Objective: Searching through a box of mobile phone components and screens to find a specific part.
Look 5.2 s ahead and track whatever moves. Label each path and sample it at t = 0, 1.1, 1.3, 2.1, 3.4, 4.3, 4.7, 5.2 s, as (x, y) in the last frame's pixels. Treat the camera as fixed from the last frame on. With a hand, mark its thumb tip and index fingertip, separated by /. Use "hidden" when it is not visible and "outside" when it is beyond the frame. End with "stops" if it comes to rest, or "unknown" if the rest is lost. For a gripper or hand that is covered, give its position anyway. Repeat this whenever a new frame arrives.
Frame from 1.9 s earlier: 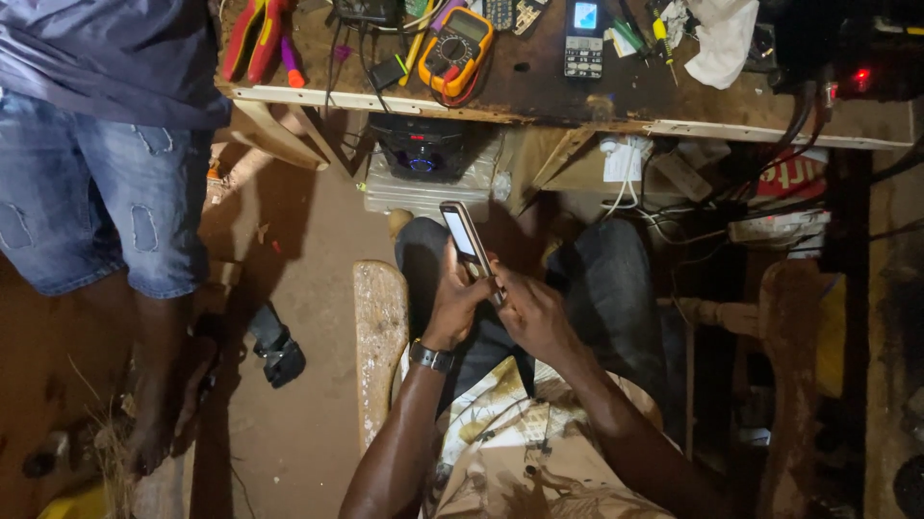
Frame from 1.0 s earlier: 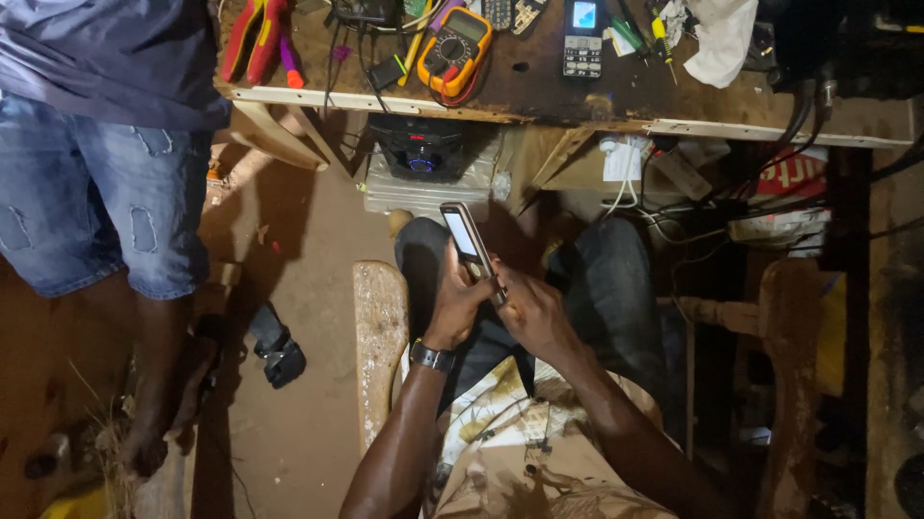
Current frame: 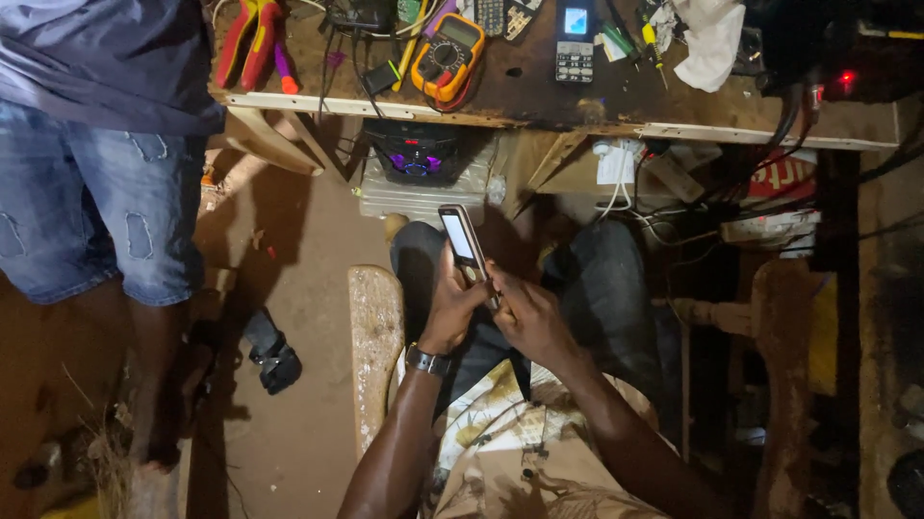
gold keypad mobile phone: (466, 254) (475, 188) (463, 190) (476, 197) (442, 257) (450, 252) stops
left hand: (502, 286)/(464, 230) (504, 226)/(464, 177) (488, 214)/(449, 172) (477, 213)/(449, 174) (431, 274)/(424, 243) (451, 266)/(431, 235) (454, 270)/(432, 236) (454, 279)/(432, 238)
right hand: (495, 301)/(481, 267) (510, 216)/(490, 184) (486, 198)/(480, 188) (492, 227)/(491, 216) (458, 274)/(449, 261) (458, 270)/(448, 259) (458, 266)/(452, 264) (462, 275)/(463, 262)

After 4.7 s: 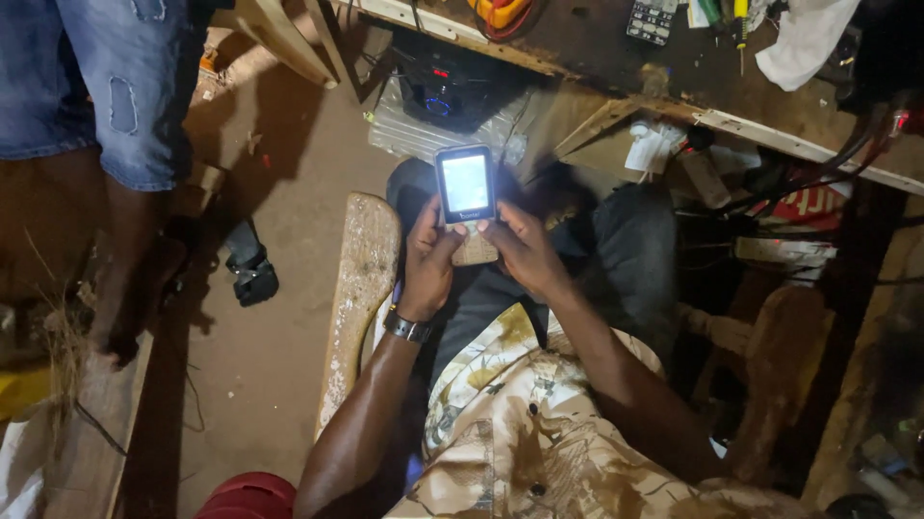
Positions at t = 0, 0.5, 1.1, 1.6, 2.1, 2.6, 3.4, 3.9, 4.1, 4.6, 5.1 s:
gold keypad mobile phone: (468, 203) (468, 209) (461, 203) (468, 201) (459, 190) (457, 189) (452, 196) (456, 189) (458, 190) (452, 187) (457, 195)
left hand: (466, 222)/(450, 180) (463, 232)/(448, 182) (464, 220)/(441, 181) (490, 212)/(467, 183) (493, 215)/(460, 181) (491, 216)/(458, 182) (491, 219)/(455, 189) (496, 221)/(459, 183) (497, 229)/(462, 186) (487, 225)/(460, 185) (491, 237)/(461, 164)
right hand: (472, 220)/(466, 216) (474, 231)/(476, 217) (482, 232)/(484, 211) (503, 245)/(491, 207) (504, 245)/(488, 209) (502, 237)/(491, 201) (502, 243)/(486, 211) (503, 239)/(490, 209) (504, 242)/(485, 211) (498, 245)/(474, 218) (503, 242)/(479, 217)

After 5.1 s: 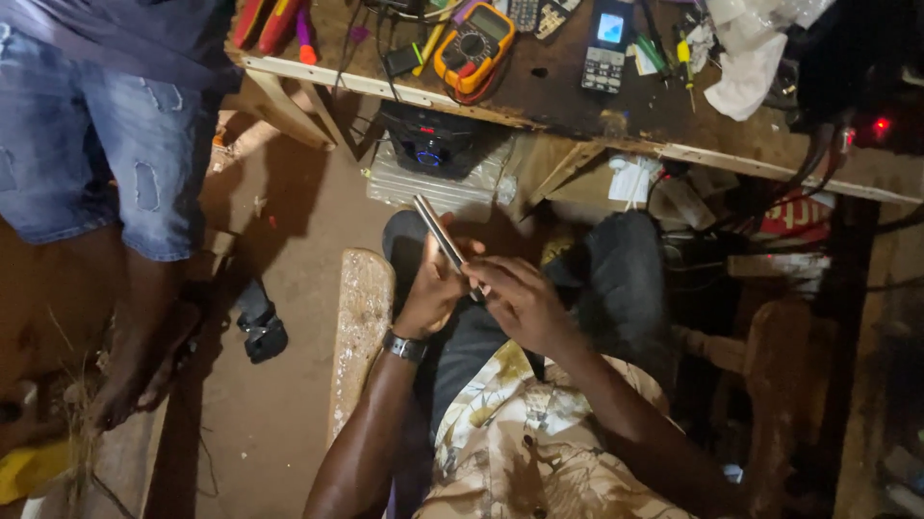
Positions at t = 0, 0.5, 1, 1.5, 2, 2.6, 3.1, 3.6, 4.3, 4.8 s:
gold keypad mobile phone: (446, 245) (482, 253) (490, 251) (474, 247) (481, 250) (486, 251) (491, 253) (451, 244) (455, 254) (457, 257)
white phone back cover: hidden hidden hidden hidden hidden hidden hidden (473, 234) (508, 226) (505, 230)
left hand: (482, 281)/(450, 216) (512, 304)/(478, 232) (519, 307)/(486, 234) (508, 291)/(470, 219) (506, 297)/(471, 225) (506, 298)/(472, 230) (510, 303)/(477, 231) (468, 282)/(462, 223) (398, 237)/(476, 224) (412, 240)/(479, 232)
right hand: (491, 285)/(466, 265) (504, 266)/(501, 231) (513, 261)/(512, 215) (499, 243)/(484, 201) (499, 245)/(484, 203) (507, 240)/(487, 204) (518, 237)/(514, 225) (478, 264)/(482, 221) (520, 241)/(518, 217) (520, 243)/(517, 223)

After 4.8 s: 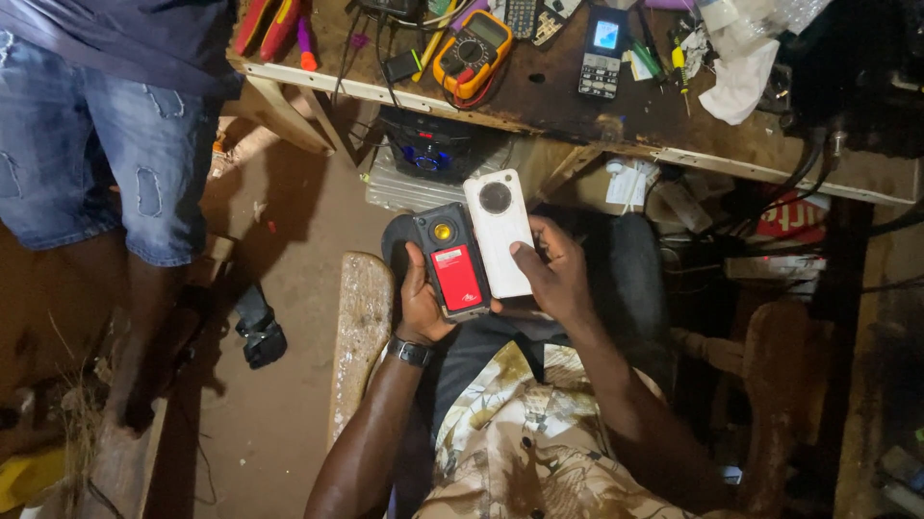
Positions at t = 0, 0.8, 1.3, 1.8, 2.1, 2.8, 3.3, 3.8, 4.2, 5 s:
gold keypad mobile phone: (453, 261) (462, 263) (458, 263) (465, 265) (470, 266) (471, 267) (477, 270) stops
left hand: (409, 244)/(475, 236) (421, 244)/(485, 236) (418, 244)/(493, 236) (424, 234)/(488, 248) (431, 239)/(494, 245) (433, 240)/(487, 253) (440, 241)/(492, 251) (443, 241)/(496, 253) (449, 248)/(496, 256) (452, 244)/(483, 266)
right hand: (515, 246)/(512, 227) (518, 243)/(524, 224) (511, 247)/(516, 224) (461, 283)/(462, 230) (483, 266)/(491, 257) (474, 273)/(467, 255) (489, 267)/(480, 252) (491, 264)/(489, 258) (492, 267)/(488, 259) (489, 268)/(479, 262)

